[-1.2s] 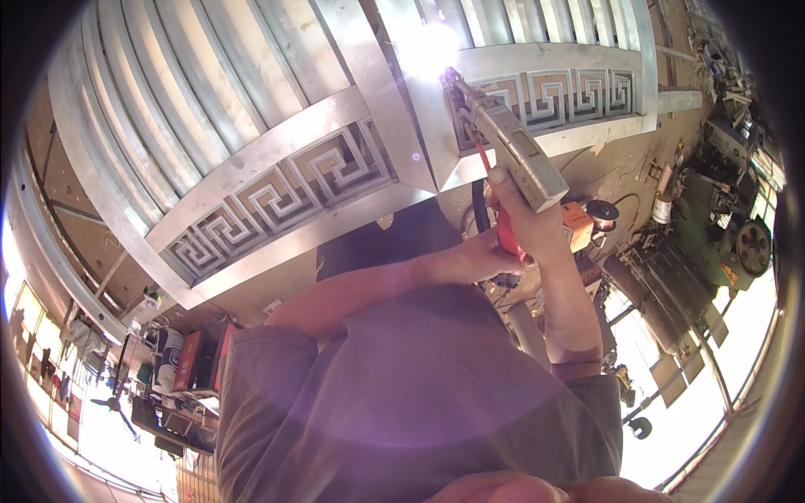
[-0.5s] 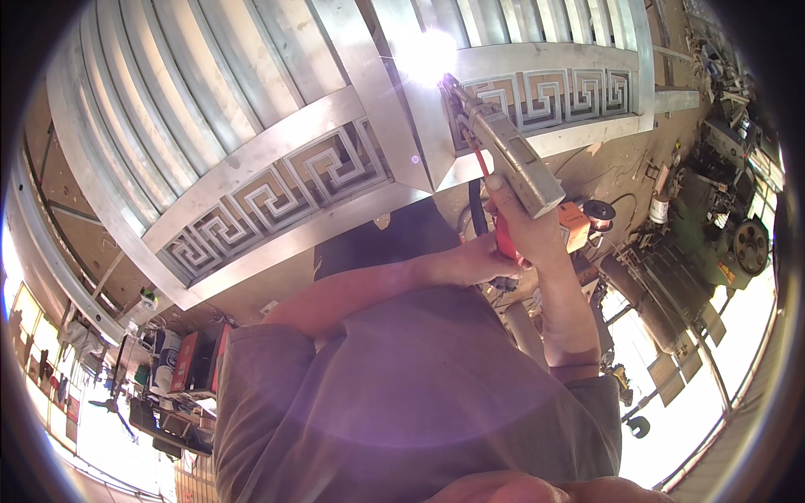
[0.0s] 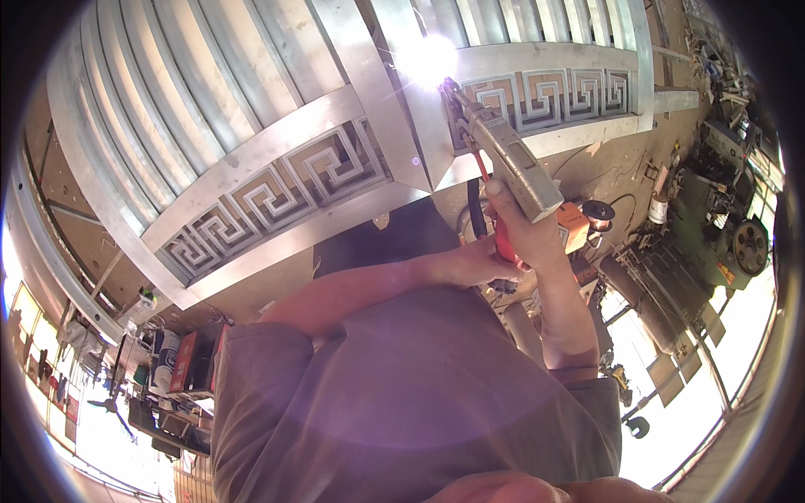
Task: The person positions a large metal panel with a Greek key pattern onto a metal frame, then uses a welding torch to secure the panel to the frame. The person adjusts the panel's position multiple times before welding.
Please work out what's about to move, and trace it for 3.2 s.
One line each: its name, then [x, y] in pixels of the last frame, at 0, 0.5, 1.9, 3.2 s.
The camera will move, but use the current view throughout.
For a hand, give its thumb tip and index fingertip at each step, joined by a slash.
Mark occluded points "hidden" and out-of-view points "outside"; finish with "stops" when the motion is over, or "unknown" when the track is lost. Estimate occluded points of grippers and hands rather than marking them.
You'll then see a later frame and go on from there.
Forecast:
handheld welding torch with red grip: [509, 165] [509, 169] [543, 208] [483, 258]
left hand: [518, 275]/[523, 261] [517, 280]/[521, 268] [518, 307]/[521, 282] [437, 351]/[446, 339]
right hand: [489, 185]/[492, 179] [490, 189]/[493, 184] [524, 243]/[525, 214] [471, 270]/[462, 266]

